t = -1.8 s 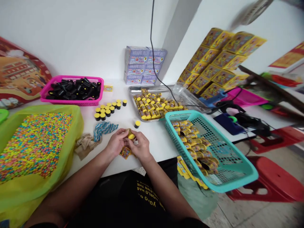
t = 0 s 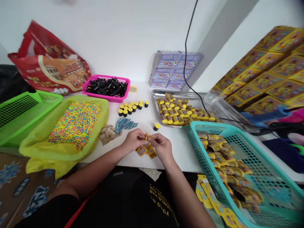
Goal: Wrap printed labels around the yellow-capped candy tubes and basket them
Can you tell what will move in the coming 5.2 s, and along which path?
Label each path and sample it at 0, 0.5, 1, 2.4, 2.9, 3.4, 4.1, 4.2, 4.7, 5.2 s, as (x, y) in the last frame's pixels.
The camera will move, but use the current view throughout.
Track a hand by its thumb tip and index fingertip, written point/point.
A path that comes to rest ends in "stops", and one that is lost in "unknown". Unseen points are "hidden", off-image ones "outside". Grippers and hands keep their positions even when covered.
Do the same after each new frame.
black candy tube with yellow cap: (125, 113) (125, 113) (128, 112) (155, 133) (153, 135) (152, 135) (152, 137) (150, 137) (150, 136) (153, 134)
yellow printed label sleeve: (146, 137) (134, 127) (132, 128) (148, 136) (147, 136) (146, 137) (146, 139) (145, 138) (145, 136) (148, 131)
left hand: (147, 142)/(144, 138) (136, 130)/(132, 133) (134, 130)/(128, 131) (151, 139)/(145, 137) (150, 136)/(147, 135) (151, 134)/(148, 136) (152, 135)/(149, 135) (151, 134)/(148, 134) (150, 132)/(146, 135) (147, 125)/(148, 131)
right hand: (147, 137)/(149, 141) (132, 116)/(134, 118) (128, 113)/(130, 109) (158, 131)/(157, 130) (154, 132)/(156, 132) (152, 134)/(154, 133) (151, 139)/(153, 135) (148, 140)/(151, 136) (149, 139)/(149, 135) (151, 135)/(153, 130)

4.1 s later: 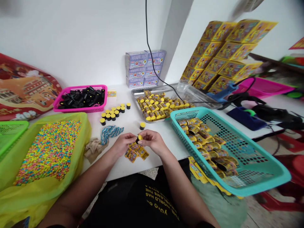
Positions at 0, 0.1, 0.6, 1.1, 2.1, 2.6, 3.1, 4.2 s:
black candy tube with yellow cap: (139, 139) (137, 140) (137, 139) (140, 136) (132, 137) (134, 136) (133, 137) (132, 138)
yellow printed label sleeve: (133, 143) (132, 143) (132, 141) (134, 135) (132, 132) stops
left hand: (138, 138)/(136, 139) (137, 137)/(135, 137) (136, 135)/(134, 138) (132, 129)/(135, 135) (131, 131)/(132, 131) (131, 131)/(133, 132) (132, 132)/(134, 133) (133, 133)/(133, 136)
right hand: (138, 143)/(139, 137) (135, 144)/(138, 138) (137, 142)/(136, 139) (138, 138)/(138, 133) (133, 140)/(131, 134) (134, 139)/(134, 131) (135, 139)/(134, 133) (135, 140)/(132, 138)

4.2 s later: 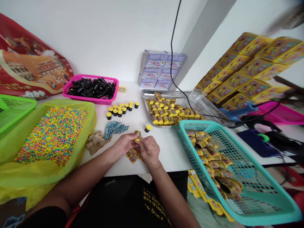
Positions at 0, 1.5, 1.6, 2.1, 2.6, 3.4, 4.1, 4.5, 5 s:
right hand: (140, 141)/(137, 138) (142, 141)/(141, 135) (141, 140)/(141, 135) (142, 141)/(139, 137) (140, 140)/(140, 135) (139, 142)/(143, 133) (139, 142)/(143, 134) (142, 141)/(140, 136) (139, 141)/(141, 135)

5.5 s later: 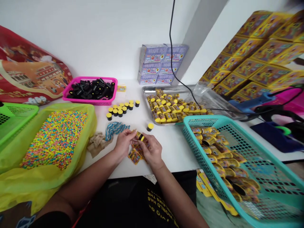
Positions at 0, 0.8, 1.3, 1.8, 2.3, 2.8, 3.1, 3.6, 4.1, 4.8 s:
black candy tube with yellow cap: (141, 137) (141, 138) (141, 140) (141, 138) (140, 138) (140, 138) (141, 138) (142, 139) (141, 138) (199, 149)
yellow printed label sleeve: (137, 135) (138, 135) (139, 136) (139, 133) (139, 133) (141, 134) (141, 134) (141, 134) (141, 134) (204, 153)
left hand: (138, 131)/(133, 137) (139, 132)/(135, 132) (140, 133)/(140, 135) (140, 134)/(140, 137) (140, 132)/(140, 136) (141, 134)/(141, 138) (141, 134)/(141, 136) (142, 134)/(141, 137) (142, 135)/(140, 135) (146, 141)/(142, 136)
right hand: (141, 141)/(142, 134) (141, 142)/(141, 135) (139, 143)/(141, 135) (143, 141)/(140, 137) (142, 141)/(140, 135) (143, 142)/(141, 138) (142, 141)/(142, 135) (143, 141)/(142, 137) (145, 141)/(141, 138) (190, 150)/(192, 146)

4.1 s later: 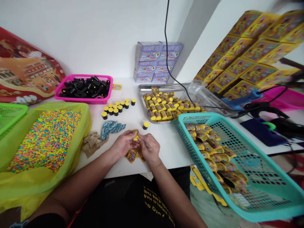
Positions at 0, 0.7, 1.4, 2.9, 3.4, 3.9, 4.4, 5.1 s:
black candy tube with yellow cap: (136, 137) (191, 145) hidden hidden hidden hidden hidden hidden
yellow printed label sleeve: (135, 133) (196, 149) hidden hidden hidden hidden hidden hidden
black candy tube with yellow cap: (127, 105) (127, 105) (127, 105) (127, 105) (127, 105) (127, 105) (125, 106) (139, 126)
yellow printed label sleeve: hidden hidden hidden hidden (133, 134) (136, 129) (130, 126) (134, 129)
left hand: (136, 133)/(135, 134) (140, 139)/(137, 135) (128, 135)/(123, 137) (137, 136)/(136, 137) (132, 134)/(132, 135) (137, 129)/(134, 134) (135, 127)/(128, 130) (138, 132)/(135, 132)
right hand: (140, 139)/(136, 136) (183, 147)/(185, 143) (156, 158)/(155, 156) (149, 142)/(149, 143) (144, 137)/(145, 138) (137, 131)/(139, 132) (125, 108)/(125, 103) (138, 123)/(144, 122)

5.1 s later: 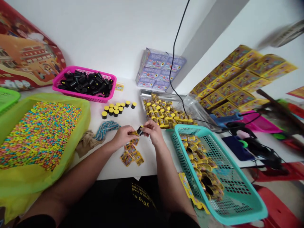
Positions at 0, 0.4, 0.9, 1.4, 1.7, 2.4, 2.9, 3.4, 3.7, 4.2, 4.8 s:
black candy tube with yellow cap: (141, 130) (140, 132) (139, 133) (140, 136) (137, 137) (139, 136) (139, 137) (136, 136) stops
left hand: (139, 136)/(135, 135) (141, 137)/(137, 135) (141, 140)/(135, 136) (141, 141)/(135, 140) (141, 142)/(135, 140) (140, 138)/(139, 137) (136, 128)/(138, 134) stops
right hand: (141, 128)/(146, 127) (140, 128)/(146, 129) (139, 131)/(145, 133) (140, 133)/(144, 134) (137, 134)/(137, 135) (139, 138)/(136, 131) (138, 138)/(140, 133) (134, 139)/(136, 132) (137, 137)/(138, 131) (138, 137)/(136, 134) (136, 138)/(137, 130)

